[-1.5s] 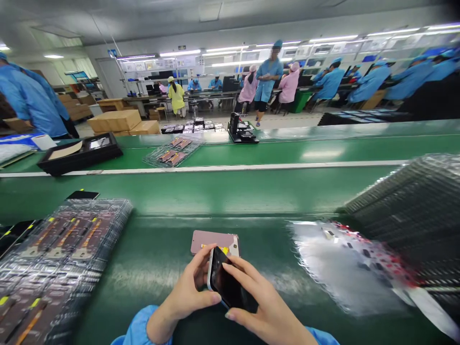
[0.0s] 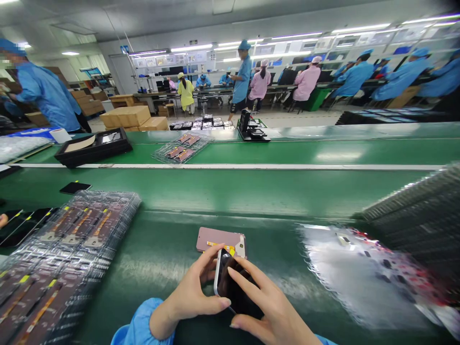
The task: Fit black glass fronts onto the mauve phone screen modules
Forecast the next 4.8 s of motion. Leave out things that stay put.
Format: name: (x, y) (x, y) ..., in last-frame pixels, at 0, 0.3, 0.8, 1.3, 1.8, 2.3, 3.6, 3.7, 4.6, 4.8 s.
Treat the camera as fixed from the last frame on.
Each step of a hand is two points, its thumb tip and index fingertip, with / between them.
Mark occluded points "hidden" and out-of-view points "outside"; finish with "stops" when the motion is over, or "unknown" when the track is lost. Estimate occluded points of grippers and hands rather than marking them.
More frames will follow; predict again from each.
black glass phone assembly: (236, 285) (237, 285) (239, 283) (239, 283) (230, 271) (244, 248) (227, 245) (224, 242) (224, 238) (219, 218)
left hand: (229, 308)/(224, 246) (229, 314)/(225, 248) (227, 318)/(223, 251) (221, 320)/(223, 249) (207, 236)/(216, 237) (231, 278)/(227, 289) (225, 254)/(229, 247) (226, 252)/(229, 245) (224, 250)/(224, 245) (218, 221)/(216, 218)
right hand: (234, 321)/(230, 271) (236, 319)/(231, 274) (235, 321)/(231, 275) (232, 340)/(228, 274) (247, 272)/(229, 270) (256, 261)/(246, 268) (252, 274)/(233, 262) (253, 270)/(237, 267) (245, 287)/(239, 271) (250, 279)/(246, 261)

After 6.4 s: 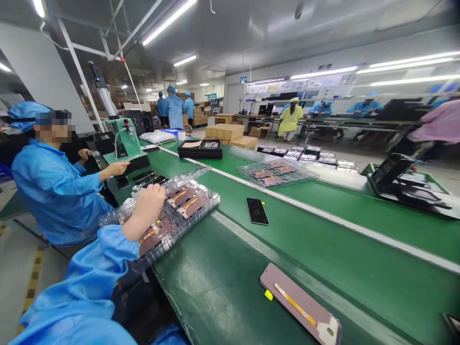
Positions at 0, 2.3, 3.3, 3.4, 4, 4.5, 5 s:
mauve-backed screen module: (193, 206) (318, 327) outside outside (305, 339) (282, 286) (298, 291)
left hand: (158, 196)/(164, 193) (345, 325)/(340, 316) outside outside (331, 315)/(331, 336) (307, 270)/(301, 269) (320, 269)/(320, 272)

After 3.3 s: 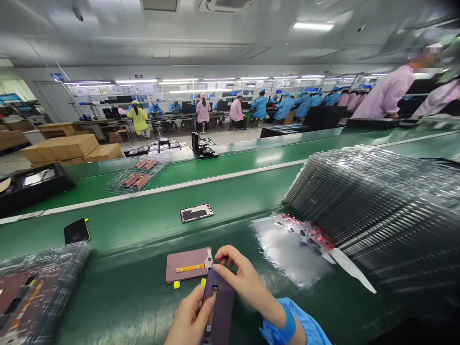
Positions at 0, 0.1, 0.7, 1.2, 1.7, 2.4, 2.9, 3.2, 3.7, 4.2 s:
mauve-backed screen module: (218, 307) (219, 309) (208, 306) (186, 280) (191, 275) (238, 263) (237, 262) (244, 273) (214, 293) (206, 303)
black and white phone frame: (196, 213) (196, 213) (196, 213) (196, 213) (196, 213) (156, 224) (162, 247) (171, 280) (168, 312) (160, 298)
clear protective film: hidden hidden (209, 304) (276, 312) (293, 242) hidden hidden hidden hidden hidden
left hand: (216, 296)/(220, 303) (216, 301)/(216, 314) (204, 276)/(212, 287) (186, 254)/(185, 255) (185, 252)/(190, 250) (158, 220)/(156, 213) unknown
right hand: (215, 263)/(216, 263) (216, 268)/(212, 267) (213, 312)/(205, 312) (311, 273)/(300, 277) (299, 225)/(297, 221) (238, 238)/(217, 252) (239, 241)/(218, 251) (252, 272)/(228, 247) (218, 322)/(205, 277) outside/(195, 289)

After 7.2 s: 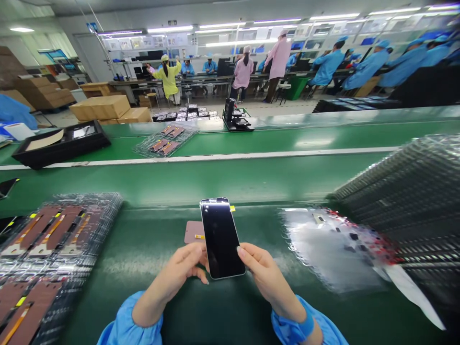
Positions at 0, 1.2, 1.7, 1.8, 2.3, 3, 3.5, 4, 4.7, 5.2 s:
mauve-backed screen module: (222, 239) (184, 244) (128, 196) stops
mauve-backed screen module: (54, 230) (54, 230) (54, 230) (54, 230) (55, 232) (220, 269) (216, 271) (226, 282) (215, 260) (199, 245)
clear protective film: hidden hidden hidden hidden hidden hidden hidden hidden (216, 281) (348, 250)
left hand: (205, 250)/(217, 254) (198, 210)/(201, 208) (129, 185)/(125, 184) (103, 196)/(98, 194) (57, 215)/(50, 221) (216, 264)/(222, 247) (217, 258)/(219, 245) (225, 269)/(229, 260) (219, 243)/(212, 249) (194, 226)/(192, 223)
right hand: (237, 248)/(231, 261) (225, 257)/(215, 246) (230, 257)/(225, 242) unknown

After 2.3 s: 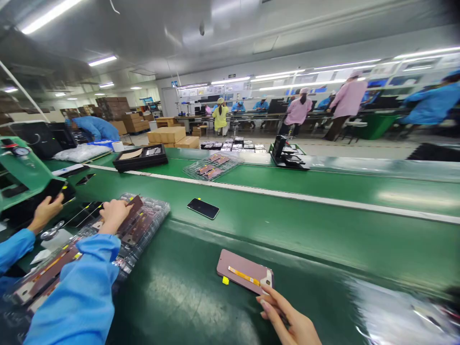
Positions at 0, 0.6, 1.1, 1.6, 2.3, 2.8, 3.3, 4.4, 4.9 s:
mauve-backed screen module: (129, 216) (257, 310) (252, 309) (264, 328) (252, 296) (235, 273) (238, 272) (247, 278) (246, 268)
clear protective film: hidden hidden hidden hidden (254, 320) outside hidden hidden hidden
left hand: (134, 204)/(129, 207) (256, 300)/(263, 287) (257, 294)/(258, 284) (265, 312)/(269, 307) (261, 279)/(251, 283) (235, 251)/(231, 247) (230, 259)/(229, 251) (82, 282)/(81, 286) (95, 275)/(89, 286)
right hand: (266, 306)/(258, 287) (281, 288)/(271, 286) (276, 304)/(266, 299) (281, 307)/(267, 297) (247, 341)/outside outside (393, 303)/(399, 298) (250, 293)/(247, 271) (250, 293)/(248, 272)

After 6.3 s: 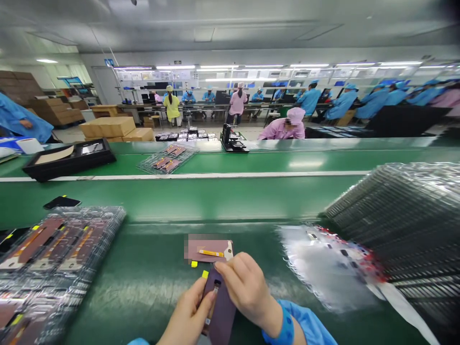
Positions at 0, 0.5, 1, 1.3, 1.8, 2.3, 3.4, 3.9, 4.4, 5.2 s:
mauve-backed screen module: (218, 307) (208, 305) (197, 279) (188, 266) (198, 264) (203, 253) (209, 249) stops
mauve-backed screen module: outside outside outside outside outside outside (109, 289) (212, 286) (224, 296) (226, 276)
clear protective film: hidden (207, 302) (301, 279) (342, 269) hidden hidden hidden hidden hidden hidden
left hand: (216, 291)/(220, 291) (208, 270)/(217, 281) (192, 248)/(192, 250) (178, 248)/(179, 242) (187, 255)/(184, 247) (148, 272)/(150, 260) (113, 286)/(114, 280) (208, 277)/(212, 267) (220, 289)/(225, 284) unknown
right hand: (224, 273)/(214, 272) (209, 314)/(199, 313) unknown

